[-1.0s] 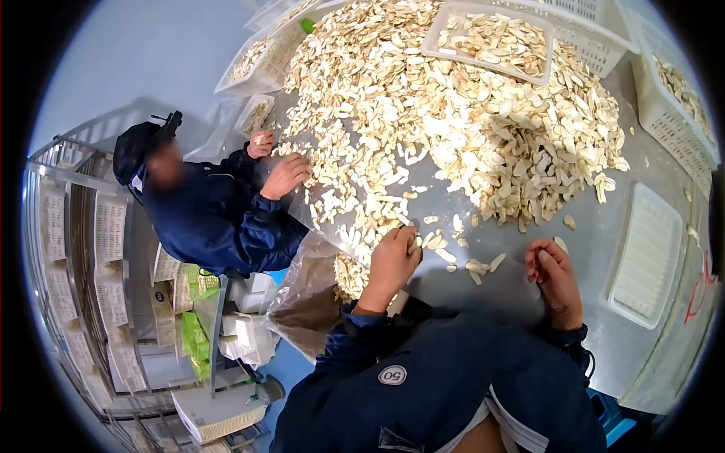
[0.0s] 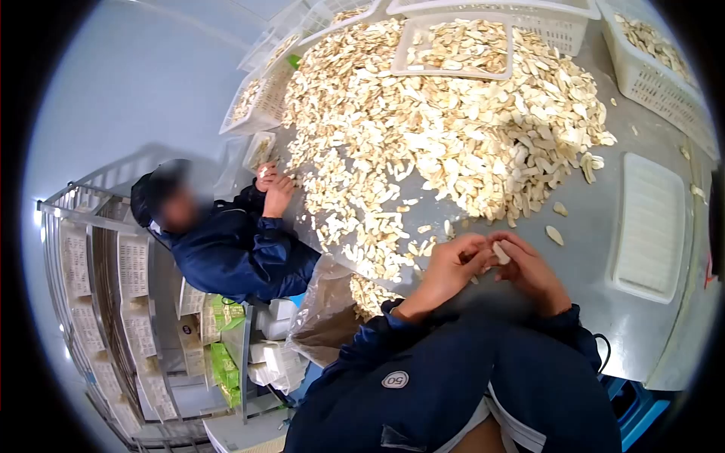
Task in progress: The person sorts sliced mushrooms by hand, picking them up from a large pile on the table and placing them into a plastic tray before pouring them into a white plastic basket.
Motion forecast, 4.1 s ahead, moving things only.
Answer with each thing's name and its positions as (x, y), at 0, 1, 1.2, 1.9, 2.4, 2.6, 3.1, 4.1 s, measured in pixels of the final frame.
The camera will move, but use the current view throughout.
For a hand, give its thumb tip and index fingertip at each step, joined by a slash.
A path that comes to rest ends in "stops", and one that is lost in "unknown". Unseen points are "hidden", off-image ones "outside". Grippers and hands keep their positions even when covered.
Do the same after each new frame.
long cream mushroom slice: hidden hidden hidden (502, 217) (507, 233) (491, 226) (435, 250) hidden
oval mushroom slice: hidden hidden hidden hidden hidden (509, 238) (537, 244) hidden
left hand: (481, 251)/(481, 240) (403, 88)/(398, 78) (432, 141)/(431, 131) (495, 227)/(502, 212) (493, 239)/(501, 230) (478, 232)/(485, 224) (437, 251)/(436, 242) (498, 286)/(511, 270)
right hand: (503, 242)/(491, 239) (512, 239)/(506, 237) (513, 238)/(507, 236) (516, 237)/(507, 228) (516, 234)/(505, 226) (517, 235)/(505, 230) (535, 224)/(525, 231) (527, 226)/(520, 229)

